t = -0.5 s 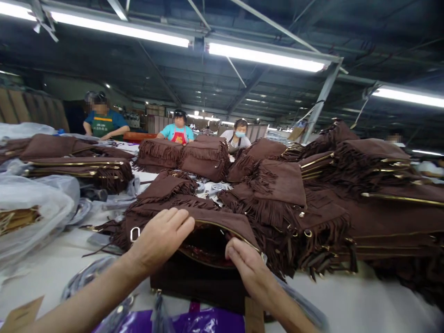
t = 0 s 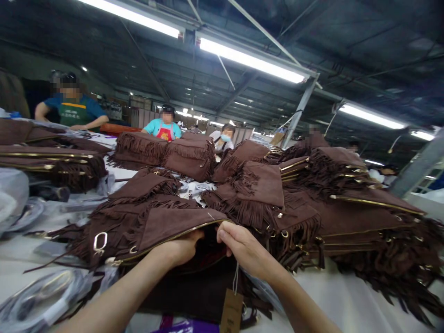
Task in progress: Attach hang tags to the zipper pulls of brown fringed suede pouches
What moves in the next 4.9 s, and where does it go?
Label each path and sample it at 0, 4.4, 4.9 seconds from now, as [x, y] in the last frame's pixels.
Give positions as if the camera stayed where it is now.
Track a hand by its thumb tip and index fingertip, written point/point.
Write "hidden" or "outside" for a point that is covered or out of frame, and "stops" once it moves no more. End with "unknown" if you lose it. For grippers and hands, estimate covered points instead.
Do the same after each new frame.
brown fringed suede pouch: [182, 231] [189, 232] [192, 229]
left hand: [193, 242]/[204, 241] [182, 237]/[185, 241] unknown
right hand: [221, 232]/[220, 245] [218, 255]/[215, 259] [218, 252]/[216, 257]

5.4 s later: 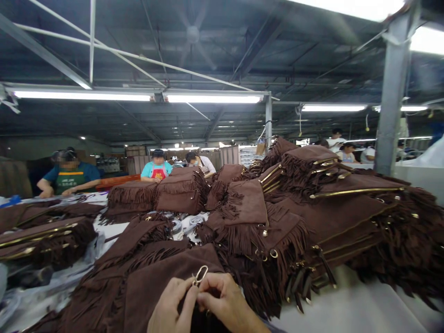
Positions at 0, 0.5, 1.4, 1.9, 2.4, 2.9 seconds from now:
brown fringed suede pouch: [170, 282] [169, 280] [171, 273] [169, 280] [170, 284] [171, 288]
left hand: [193, 289]/[197, 287] [200, 270]/[195, 282] [196, 268]/[196, 276] [207, 278]/[203, 291] [204, 281]/[202, 294] [204, 286]/[202, 303]
right hand: [202, 299]/[199, 308] [204, 294]/[201, 297] [217, 271]/[212, 277] [208, 275]/[204, 285] [206, 277]/[206, 291] [210, 284]/[214, 305]

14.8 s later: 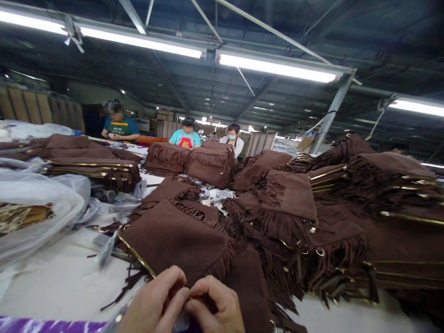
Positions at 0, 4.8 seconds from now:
brown fringed suede pouch: [177, 242] [194, 243]
clear plastic bag of hang tags: [35, 217] outside
left hand: [187, 291]/[183, 305] [61, 243]/[71, 225]
right hand: [186, 302]/[188, 306] [95, 225]/[97, 226]

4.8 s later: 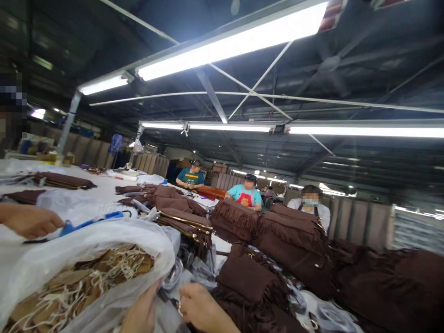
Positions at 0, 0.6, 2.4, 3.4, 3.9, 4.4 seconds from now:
brown fringed suede pouch: [267, 324] [267, 324] [267, 324] [267, 324] [267, 324] outside
coiled plastic-wrapped strap: hidden [210, 281] [180, 291] stops
clear plastic bag of hang tags: [83, 282] [82, 286] [110, 272] stops
left hand: [153, 306]/[163, 284] [148, 302]/[161, 285] outside unknown
right hand: [182, 299]/[183, 300] [208, 288]/[208, 287] outside unknown

